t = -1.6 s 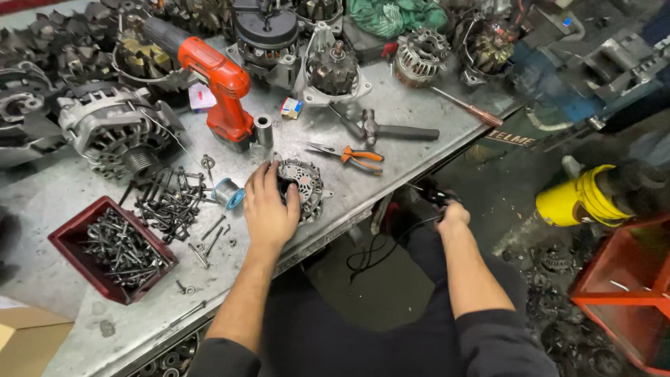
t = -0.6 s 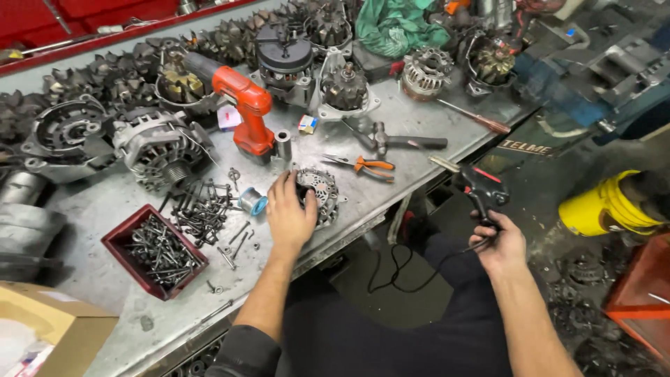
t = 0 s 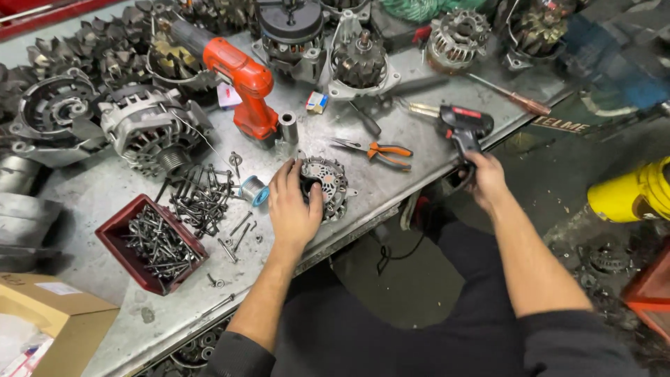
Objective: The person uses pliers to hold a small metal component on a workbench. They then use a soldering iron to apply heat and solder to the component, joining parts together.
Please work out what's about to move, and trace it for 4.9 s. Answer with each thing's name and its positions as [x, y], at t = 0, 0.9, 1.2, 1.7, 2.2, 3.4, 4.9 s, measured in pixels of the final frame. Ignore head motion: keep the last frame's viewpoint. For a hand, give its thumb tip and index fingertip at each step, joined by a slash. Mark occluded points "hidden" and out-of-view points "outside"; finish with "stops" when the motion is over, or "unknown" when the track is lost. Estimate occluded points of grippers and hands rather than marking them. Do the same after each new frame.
orange-handled needle-nose pliers: [375, 151] [371, 154] [396, 167] [365, 253] [366, 251] [370, 256] [382, 239]
left hand: [317, 187]/[301, 161] [338, 225]/[297, 162] [327, 229]/[295, 163] [334, 229]/[289, 171] [329, 226]/[293, 170] [334, 222]/[286, 175] [353, 228]/[326, 164]
right hand: [467, 150]/[471, 154] [385, 178]/[383, 145] [397, 182]/[402, 172] [360, 256]/[363, 262] [356, 258]/[358, 261] [373, 265]/[359, 258] [379, 236]/[371, 245]

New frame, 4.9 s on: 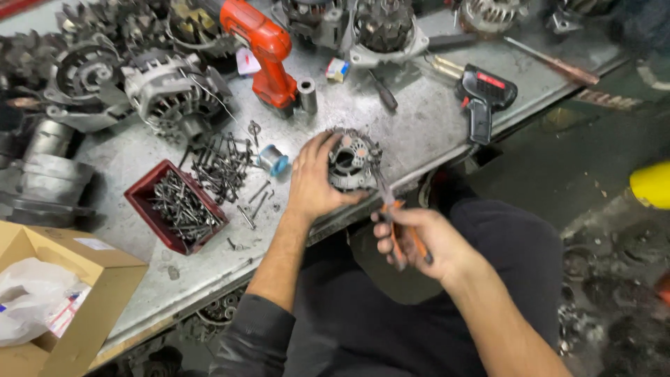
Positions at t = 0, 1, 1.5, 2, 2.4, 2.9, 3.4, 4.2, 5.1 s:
orange-handled needle-nose pliers: [390, 208] [400, 162] [386, 168] [387, 174] [384, 171] [389, 163] [396, 168] [399, 170] [393, 185]
round alternator housing with rectifier: [352, 159] [333, 158] [331, 159] [329, 158] [329, 158] [331, 157] [331, 158] [332, 156] [328, 160]
left hand: [365, 199]/[341, 133] [318, 198]/[323, 119] [316, 198]/[323, 122] [315, 198]/[322, 122] [314, 198]/[322, 122] [316, 198]/[323, 122] [317, 198]/[322, 123] [317, 197]/[323, 122] [303, 198]/[313, 115]
right hand: [390, 207]/[382, 216] [416, 161]/[398, 138] [408, 172]/[394, 151] [412, 182]/[394, 153] [409, 172]/[395, 154] [406, 156]/[408, 151] [412, 170]/[412, 161] [421, 178]/[414, 165] [407, 190]/[402, 173]

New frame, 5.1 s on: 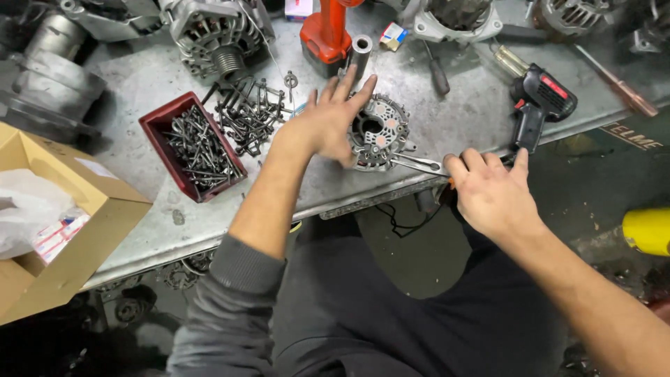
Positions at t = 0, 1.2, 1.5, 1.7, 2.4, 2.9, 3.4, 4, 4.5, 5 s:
orange-handled needle-nose pliers: [444, 172] [440, 180] [432, 186] [426, 193] [432, 184] [425, 189] [425, 194] [463, 184] [457, 177] [464, 167]
round alternator housing with rectifier: [378, 130] [386, 128] [387, 128] [388, 129] [388, 129] [388, 129] [387, 130] [391, 136] stops
left hand: [341, 165]/[373, 75] [381, 174]/[375, 88] [385, 173]/[375, 88] [385, 173]/[376, 88] [386, 174]/[375, 90] [387, 174]/[375, 88] [387, 174]/[375, 89] [373, 183]/[395, 96] stops
right hand: [458, 180]/[457, 160] [457, 202]/[453, 172] [444, 210]/[442, 176] [436, 213]/[437, 189] [444, 202]/[445, 182] [437, 206]/[438, 177] [431, 223]/[434, 189] [479, 201]/[474, 180] [470, 193]/[465, 163] [483, 171]/[476, 160]

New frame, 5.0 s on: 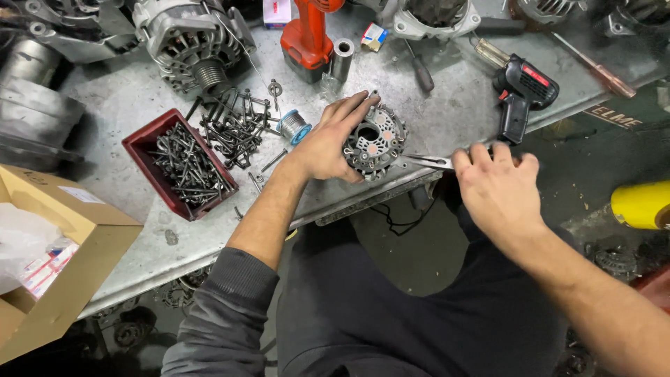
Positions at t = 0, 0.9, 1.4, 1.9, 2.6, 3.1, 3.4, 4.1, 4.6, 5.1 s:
orange-handled needle-nose pliers: [450, 163] [439, 164] [438, 160] [452, 143] [429, 129] [424, 123] [447, 150] [445, 145] [423, 137] [440, 116]
left hand: [361, 184]/[375, 95] [362, 184]/[375, 97] [362, 182]/[374, 96] [352, 183]/[375, 97] [352, 183]/[372, 97] [349, 182]/[373, 99] [331, 183]/[382, 107] [368, 124]/[368, 102] [364, 134]/[368, 118] [362, 138]/[369, 122]
right hand: [469, 166]/[462, 156] [463, 166]/[459, 157] [462, 164]/[458, 157] [480, 149]/[484, 137] [469, 116]/[461, 108] [447, 89]/[453, 99] [471, 151]/[465, 133] [458, 141]/[462, 136] [446, 126]/[453, 126] [465, 112]/[461, 102]

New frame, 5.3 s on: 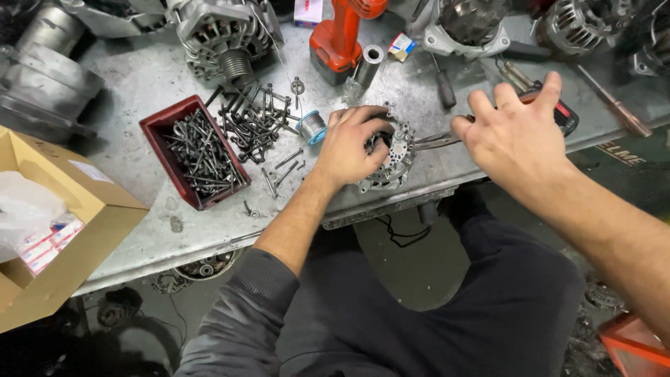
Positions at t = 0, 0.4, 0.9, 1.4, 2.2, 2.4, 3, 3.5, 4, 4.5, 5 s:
orange-handled needle-nose pliers: [453, 137] [443, 138] [471, 129] [446, 123] stops
round alternator housing with rectifier: [385, 152] [384, 153] [386, 151] [382, 143] [382, 143] [382, 143] [382, 143] [382, 143] [398, 143] [413, 102] [413, 102]
blue spool of solder wire: [312, 128] [312, 128] [312, 128] [307, 122] [417, 241] [482, 326] [499, 319] [518, 309] [493, 179] [427, 148] [395, 171]
left hand: [380, 148]/[388, 133] [379, 148]/[389, 135] [385, 145]/[392, 131] [330, 123]/[286, 99] [410, 263]/[394, 245] [486, 361]/[480, 319] [348, 307]/[333, 294] outside/[425, 361] [412, 179]/[396, 125] [455, 189]/[446, 107] [404, 198]/[408, 142]
right hand: [478, 133]/[473, 125] [489, 129]/[478, 115] [492, 136]/[486, 124] [456, 174]/[463, 146] [509, 341]/[498, 283] [476, 305]/[459, 289] [521, 306]/[500, 297] [552, 297]/[535, 280] [516, 154]/[504, 146] [445, 143]/[435, 121] [452, 151]/[443, 125]

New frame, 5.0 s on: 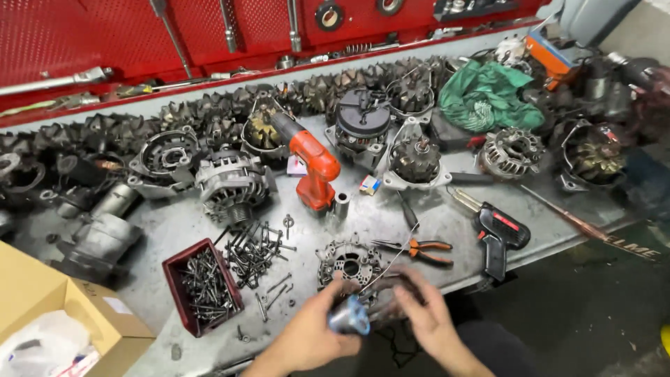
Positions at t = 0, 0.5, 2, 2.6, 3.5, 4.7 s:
black soldering gun: [501, 230] [501, 230] [501, 230] [499, 236] [575, 347] [565, 363]
round alternator housing with rectifier: [350, 269] [347, 285] [358, 249] stops
blue spool of solder wire: [350, 316] [323, 324] [312, 297] [318, 323] [318, 305] hidden
left hand: [353, 345]/[357, 290] [328, 293]/[338, 311] [317, 279]/[323, 278] [326, 288]/[330, 297] [331, 291]/[326, 276] [409, 366]/[427, 343]
right hand: [398, 293]/[390, 269] [344, 331]/[369, 266] [477, 278]/[495, 265] [485, 249]/[491, 255] [543, 376]/[541, 310] outside/[548, 362]

